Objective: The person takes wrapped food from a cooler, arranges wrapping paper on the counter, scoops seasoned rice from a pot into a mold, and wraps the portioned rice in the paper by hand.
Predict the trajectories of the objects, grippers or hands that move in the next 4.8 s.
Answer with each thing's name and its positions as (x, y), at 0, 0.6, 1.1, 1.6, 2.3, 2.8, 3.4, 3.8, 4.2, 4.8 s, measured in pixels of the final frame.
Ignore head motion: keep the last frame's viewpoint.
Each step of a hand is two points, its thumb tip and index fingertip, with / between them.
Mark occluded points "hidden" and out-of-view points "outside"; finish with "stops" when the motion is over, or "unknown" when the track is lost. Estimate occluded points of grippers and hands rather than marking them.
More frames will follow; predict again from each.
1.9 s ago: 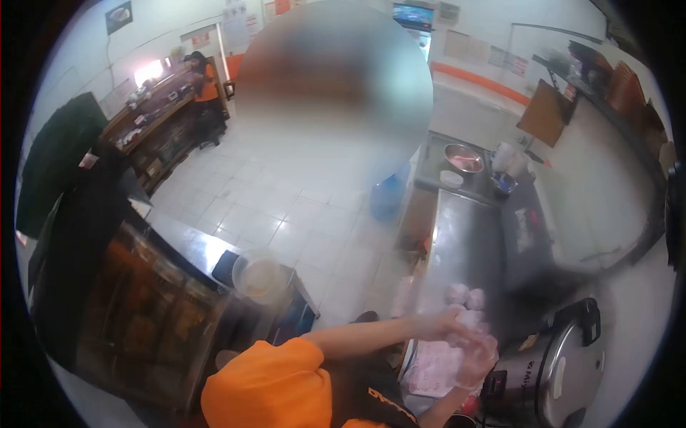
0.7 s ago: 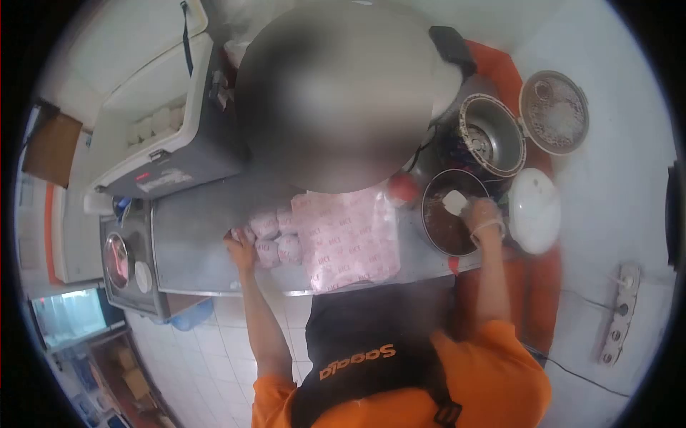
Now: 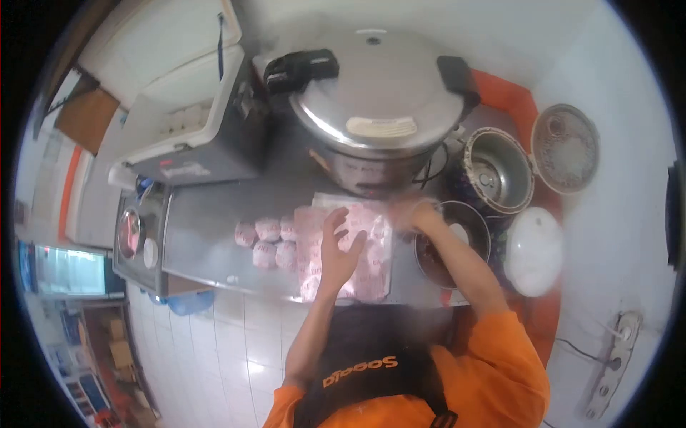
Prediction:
white rice paddle: (459, 234) (456, 237) (447, 245) (438, 252) (447, 243) (441, 241) (445, 247) (477, 231) (468, 235) (473, 233)
red cup-shaped rice mold: (403, 215) (413, 273) (413, 293) (413, 292) (413, 292) (415, 291) (417, 277) (463, 240) (451, 244) (431, 232)
left hand: (363, 235)/(343, 210) (414, 298)/(414, 237) (414, 300)/(424, 266) (411, 301)/(424, 265) (408, 306)/(421, 266) (411, 306)/(424, 263) (411, 298)/(419, 234) (456, 261)/(452, 205) (451, 268)/(443, 216) (442, 253)/(421, 212)
right hand: (402, 222)/(395, 202) (464, 259)/(470, 251) (467, 251)/(468, 250) (451, 252)/(455, 249) (453, 243)/(455, 238) (453, 242)/(455, 240) (459, 252)/(446, 235) (488, 251)/(487, 226) (481, 259)/(483, 235) (462, 248)/(469, 238)

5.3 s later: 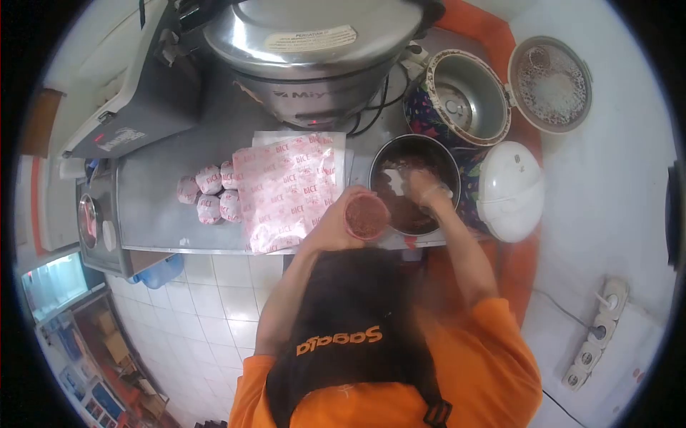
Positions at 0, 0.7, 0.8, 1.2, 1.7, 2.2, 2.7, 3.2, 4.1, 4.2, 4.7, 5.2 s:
white rice paddle: (396, 181) (413, 170) (404, 173) (435, 177) (341, 153) (365, 165) (384, 175) (409, 160) (395, 182) (394, 186) (403, 175) (403, 176)
red cup-shaped rice mold: (367, 216) (404, 187) (405, 183) (401, 189) (384, 195) (366, 202) (342, 188) (361, 179) (389, 187) (386, 191) (407, 182) (398, 174)
left hand: (368, 241)/(370, 195) (405, 214)/(401, 154) (417, 204)/(410, 153) (421, 218)/(414, 189) (363, 207)/(347, 181) (378, 219)/(365, 190) (363, 202)/(333, 166) (372, 205)/(359, 148) (409, 213)/(403, 158) (401, 213)/(401, 161) (411, 199)/(423, 146) (399, 181)/(399, 128)
right hand: (408, 188)/(405, 179) (440, 199)/(437, 168) (429, 216)/(423, 180) (429, 191)/(428, 167) (285, 211)/(277, 200) (337, 199)/(336, 193) (378, 196)/(373, 171) (420, 181)/(425, 151) (403, 212)/(401, 189) (404, 213)/(402, 192) (419, 192)/(414, 179) (404, 187)/(435, 155)

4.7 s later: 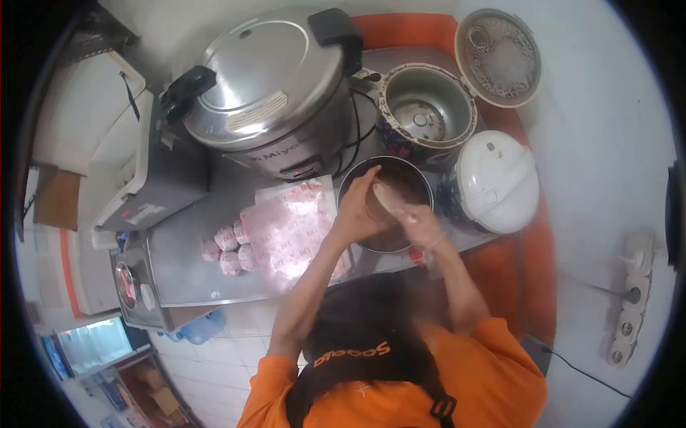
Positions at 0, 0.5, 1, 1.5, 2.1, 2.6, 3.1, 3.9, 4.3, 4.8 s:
red cup-shaped rice mold: (381, 204) (370, 199) (359, 194) (289, 231) (315, 175) (339, 182) stops
pink printed wrapping paper sheet: (289, 232) (289, 232) (289, 232) (289, 232) (289, 232) (291, 243) (293, 240) (291, 233) (283, 230) (294, 246)
left hand: (387, 218)/(381, 168) (377, 206)/(359, 159) (375, 207)/(325, 160) (295, 288)/(286, 269) (284, 290)/(284, 282) (275, 272)/(273, 265) (263, 258)/(256, 250) (286, 258)/(282, 245) (262, 238)/(251, 224) (271, 263)/(272, 257)
right hand: (392, 210)/(390, 200) (371, 210)/(393, 173) (409, 177)/(399, 174) (276, 242)/(278, 215) (288, 195)/(302, 168) (280, 246)/(282, 218) (300, 238)/(305, 236) (316, 243)/(316, 241) (292, 227)/(289, 216) (310, 250)/(306, 243)

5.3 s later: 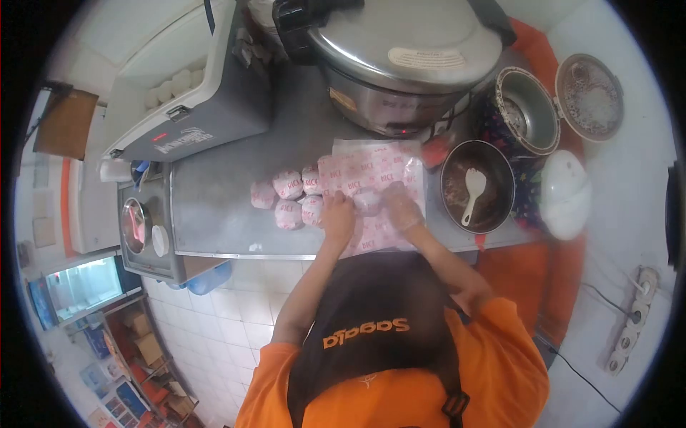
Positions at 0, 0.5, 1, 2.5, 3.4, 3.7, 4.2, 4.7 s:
white rice paddle: (475, 183) (475, 183) (475, 183) (486, 174) (462, 182) (462, 200) (462, 200) (482, 192)
red cup-shaped rice mold: (434, 153) (434, 153) (434, 153) (435, 146) (431, 179) (438, 168) (445, 165) (471, 196)
pink printed wrapping paper sheet: (368, 200) (383, 219) (274, 231) (267, 224) stops
left hand: (347, 209)/(348, 201) (379, 207)/(383, 197) (266, 223)/(279, 221) (434, 165)/(448, 142) (447, 197)/(418, 167) (460, 178)/(421, 163) (470, 183)/(435, 150) (490, 219)/(481, 174)
right hand: (386, 199)/(384, 193) (400, 233)/(390, 225) (435, 197)/(444, 173) (494, 180)/(492, 180) (475, 192)/(472, 191) (471, 207)/(471, 200) (483, 208)/(470, 192) (503, 216)/(498, 202)

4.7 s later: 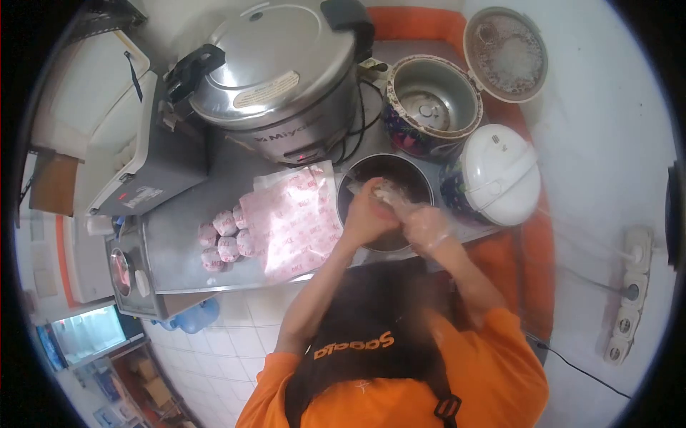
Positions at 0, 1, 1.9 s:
white rice paddle: (386, 196) (377, 185) (369, 210)
red cup-shaped rice mold: (379, 203) (339, 192) (312, 183)
left hand: (397, 223)/(379, 178) (365, 201)/(329, 180) (338, 189)/(298, 166)
right hand: (406, 217)/(399, 203) (390, 192)/(390, 188) (382, 209)/(375, 198)

